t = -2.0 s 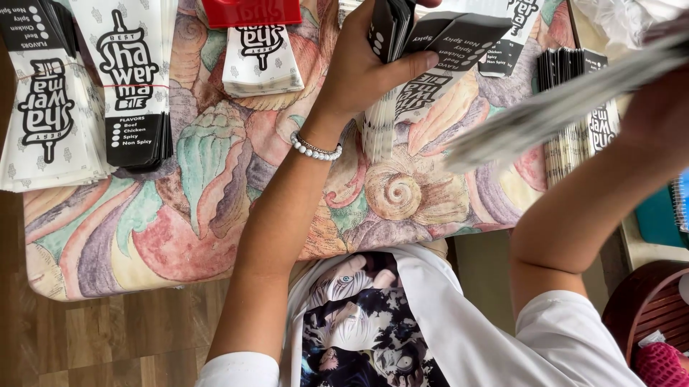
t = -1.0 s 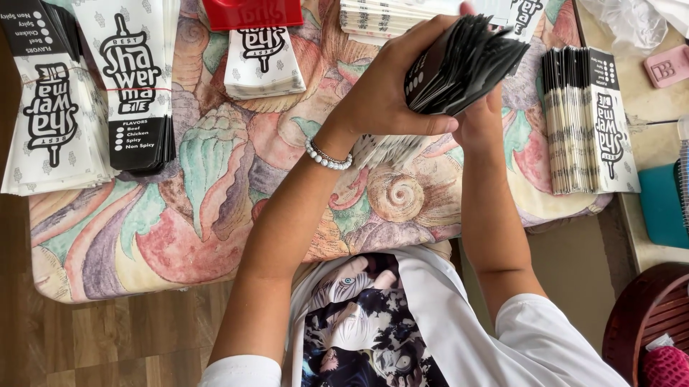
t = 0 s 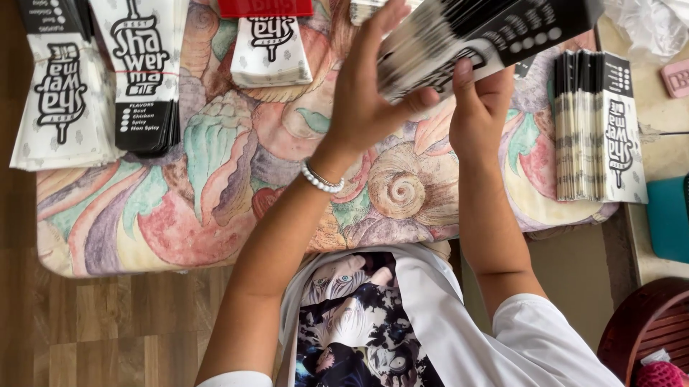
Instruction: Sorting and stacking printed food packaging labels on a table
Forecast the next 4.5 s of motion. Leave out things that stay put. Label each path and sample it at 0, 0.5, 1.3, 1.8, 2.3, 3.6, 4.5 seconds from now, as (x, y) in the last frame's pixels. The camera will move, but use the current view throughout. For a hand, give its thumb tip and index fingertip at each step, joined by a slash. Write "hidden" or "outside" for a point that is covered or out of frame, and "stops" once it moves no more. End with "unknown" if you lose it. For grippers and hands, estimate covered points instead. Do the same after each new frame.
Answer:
stack of black-and-white shawarma wrappers: (474, 38) (432, 71) (433, 73) (434, 64) (432, 62) (408, 63) (419, 63)
left hand: (434, 102)/(402, 2) (418, 99)/(369, 27) (432, 123)/(380, 29) (432, 103)/(383, 10) (424, 109)/(378, 12) (418, 85)/(371, 16) (417, 83)/(381, 30)
right hand: (457, 66)/(467, 50) (424, 99)/(422, 92) (448, 116)/(424, 95) (488, 83)/(473, 49) unknown

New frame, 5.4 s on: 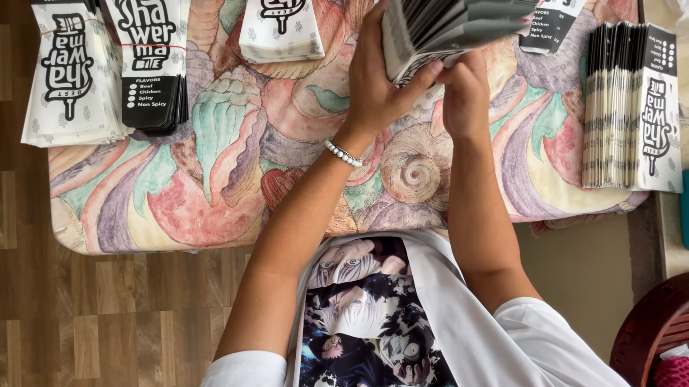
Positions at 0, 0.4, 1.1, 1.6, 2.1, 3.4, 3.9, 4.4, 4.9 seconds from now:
stack of black-and-white shawarma wrappers: (444, 34) (431, 33) (457, 48) (443, 49) (439, 42) (429, 50) (425, 49) (431, 48) (443, 57)
left hand: (436, 62)/(390, 1) (433, 59)/(399, 30) (429, 67)/(399, 11) (424, 66)/(401, 10) (393, 40)/outside (381, 45)/(385, 11) (385, 46)/(387, 12) (441, 87)/(388, 14) (438, 99)/(423, 82)
right hand: (446, 72)/(450, 69) (443, 58)/(433, 39) (445, 46)/(437, 45) (469, 52)/(462, 72) (471, 44)/(454, 26) (492, 55)/(432, 13) (445, 59)/(438, 45) (443, 75)/(446, 31) (458, 45)/(474, 50)

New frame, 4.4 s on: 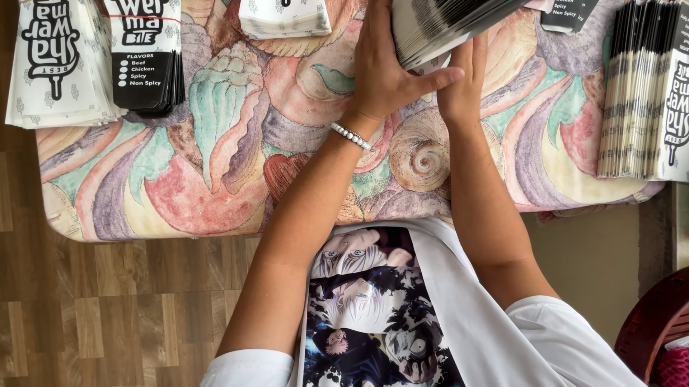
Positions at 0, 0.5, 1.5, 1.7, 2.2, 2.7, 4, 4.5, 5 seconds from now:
stack of black-and-white shawarma wrappers: (447, 26) (462, 36) (464, 83) (465, 79) (464, 80) (479, 77) (478, 77) (471, 79) (464, 83)
left hand: (457, 70)/outside (455, 83)/(439, 64) (400, 108)/(459, 28) (399, 88)/(453, 22) (393, 99)/(437, 18) (392, 119)/(433, 10) (390, 89)/(427, 36) (392, 87)/(407, 63) (395, 89)/(405, 69)
right hand: (459, 56)/(463, 6) (476, 22)/(494, 28) (483, 128)/(468, 29) (484, 124)/(470, 26) (486, 125)/(473, 25) (531, 137)/(611, 36) (530, 136)/(603, 34) (473, 107)/(477, 74) (451, 107)/(433, 93)

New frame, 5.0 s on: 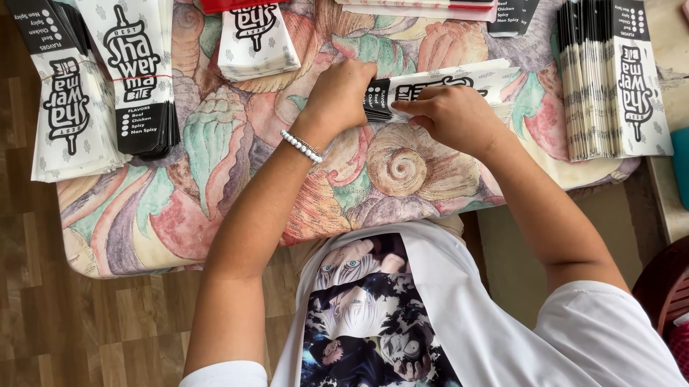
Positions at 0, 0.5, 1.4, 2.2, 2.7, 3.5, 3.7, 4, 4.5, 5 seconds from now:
left hand: (362, 109)/(367, 90) (388, 112)/(389, 91) (371, 121)/(381, 118) (376, 114)/(376, 118) (378, 125)/(377, 109) (378, 128)/(372, 65) (370, 134)/(367, 71) (365, 133)/(365, 90) stops
right hand: (415, 117)/(396, 107) (415, 115)/(390, 110) (432, 115)/(423, 118) (455, 117)/(456, 115) (448, 128)/(419, 47) (459, 133)/(447, 32) (489, 133)/(551, 20) (487, 134)/(537, 36) (492, 132)/(526, 39) (469, 143)/(463, 27)

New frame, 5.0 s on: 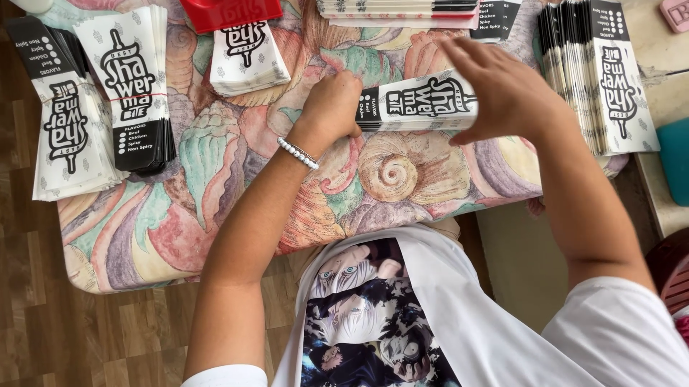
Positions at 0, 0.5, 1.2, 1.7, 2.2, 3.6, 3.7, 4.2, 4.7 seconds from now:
right hand: (456, 148)/(443, 37) (452, 132)/(412, 51) (453, 135)/(419, 51) (473, 136)/(499, 15) (473, 133)/(510, 37) (394, 130)/(378, 88) (393, 130)/(377, 86) (391, 133)/(371, 101) (387, 136)/(373, 93)

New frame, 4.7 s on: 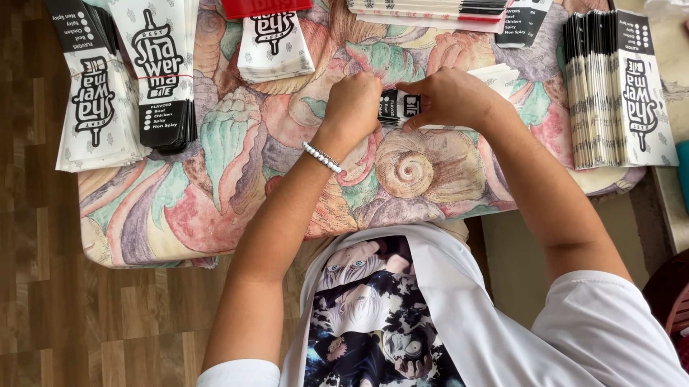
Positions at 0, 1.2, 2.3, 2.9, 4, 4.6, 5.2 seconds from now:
left hand: (373, 123)/(372, 103) (384, 130)/(383, 94) (380, 117)/(388, 95) (373, 118)/(383, 123) (403, 122)/(394, 132) (390, 111)/(393, 117) (444, 109)/(450, 80)
right hand: (407, 131)/(396, 88) (392, 136)/(399, 108) (436, 128)/(421, 122) (442, 128)/(424, 123) (468, 122)/(465, 102) (462, 130)/(442, 78) (460, 138)/(446, 88)

